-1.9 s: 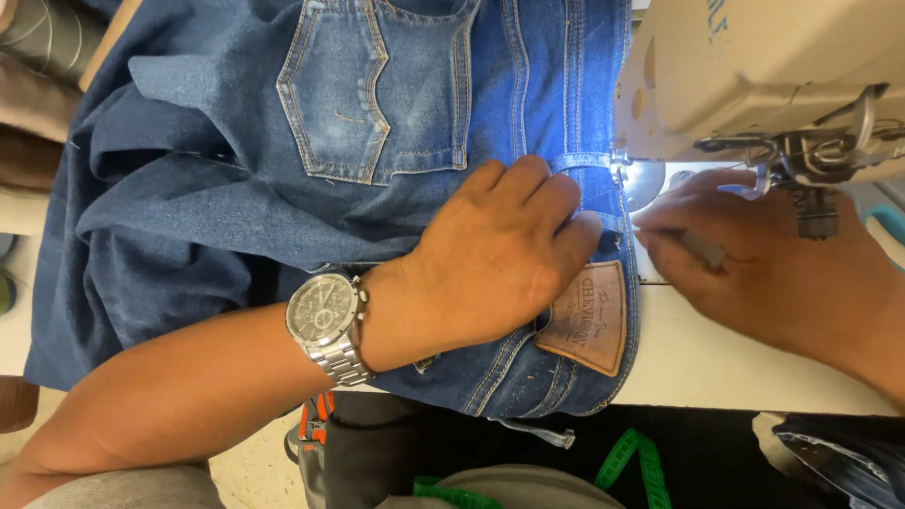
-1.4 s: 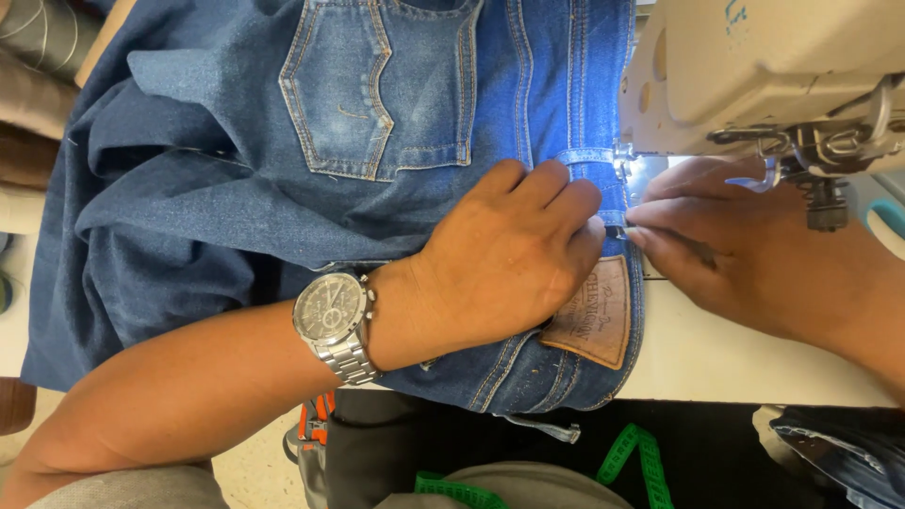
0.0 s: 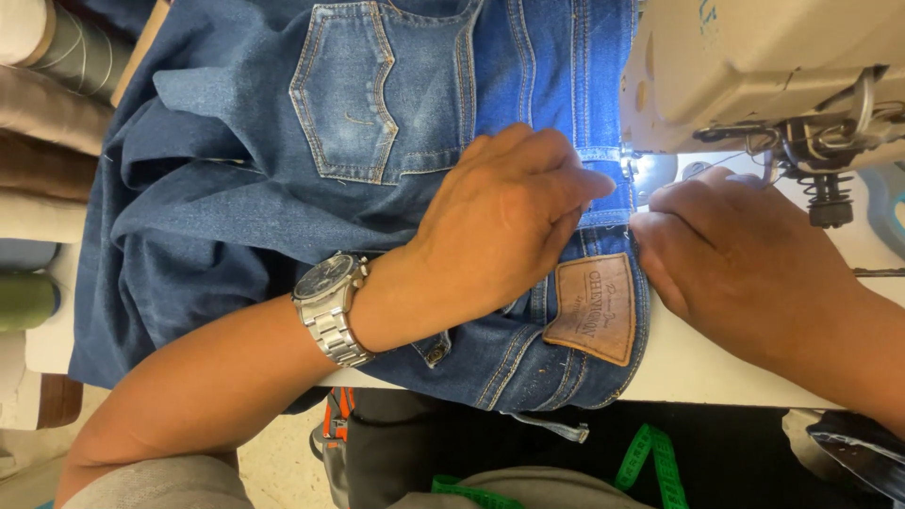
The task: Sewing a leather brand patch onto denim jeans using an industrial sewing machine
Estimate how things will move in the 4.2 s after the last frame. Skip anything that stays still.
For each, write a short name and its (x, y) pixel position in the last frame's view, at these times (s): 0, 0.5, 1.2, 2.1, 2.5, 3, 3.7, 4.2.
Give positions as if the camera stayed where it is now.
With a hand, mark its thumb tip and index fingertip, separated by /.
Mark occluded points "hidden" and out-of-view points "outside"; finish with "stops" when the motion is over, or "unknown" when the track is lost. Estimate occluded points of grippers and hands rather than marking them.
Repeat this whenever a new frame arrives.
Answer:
blue denim jeans: (361, 201) (362, 199) (360, 199) (356, 195) (353, 189) (352, 179) stops
left hand: (582, 200)/(608, 190) (604, 228)/(597, 229) (601, 239)/(603, 229) (598, 246)/(614, 218) (599, 236)/(612, 207) (591, 215)/(613, 184) (607, 213)/(607, 196) (598, 208)/(603, 192)
right hand: (643, 234)/(665, 239) (658, 229)/(677, 261) (643, 315)/(617, 279) (635, 296)/(613, 268) (645, 288)/(611, 257) (648, 265)/(614, 241) (654, 254)/(618, 233) (633, 269)/(606, 255)

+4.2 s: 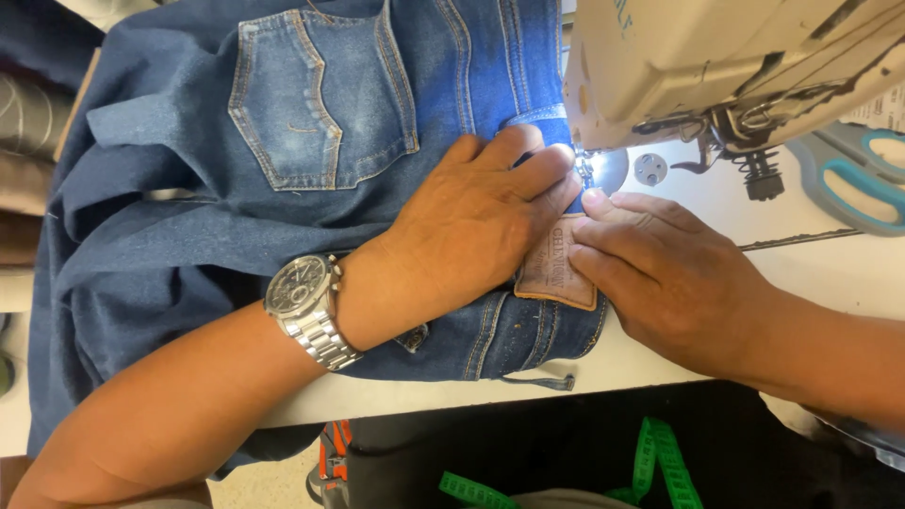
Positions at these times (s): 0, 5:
blue denim jeans: (314, 208) (297, 202)
left hand: (558, 209)/(561, 193) (572, 335)/(547, 212)

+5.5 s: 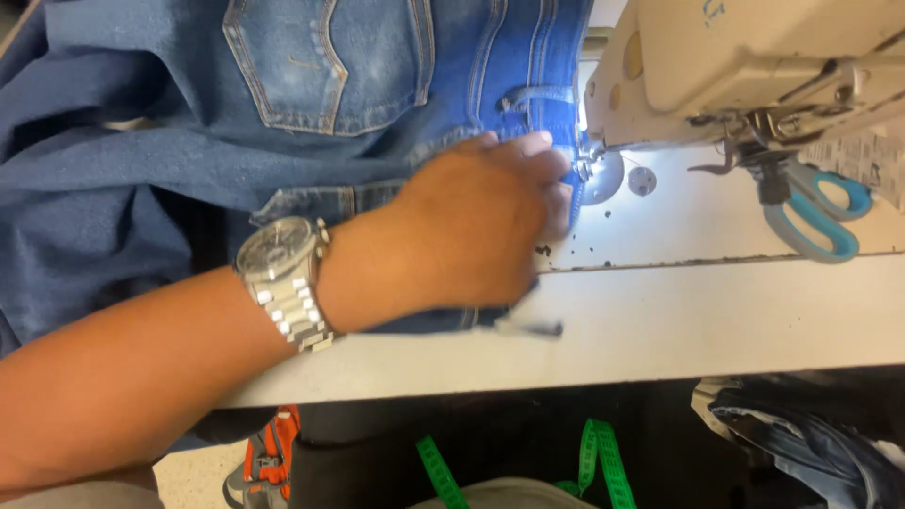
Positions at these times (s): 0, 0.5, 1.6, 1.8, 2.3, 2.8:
blue denim jeans: (304, 156) (293, 155) (260, 177) (258, 173) (266, 188) (316, 174)
gray and blue scissors: (792, 187) (792, 187) (754, 276) (725, 262) (820, 271) (888, 274)
left hand: (510, 253)/(554, 238) (488, 176)/(497, 195) (534, 215)/(528, 212) (534, 217)/(528, 212) (553, 240)/(552, 246) (524, 185)/(536, 98)

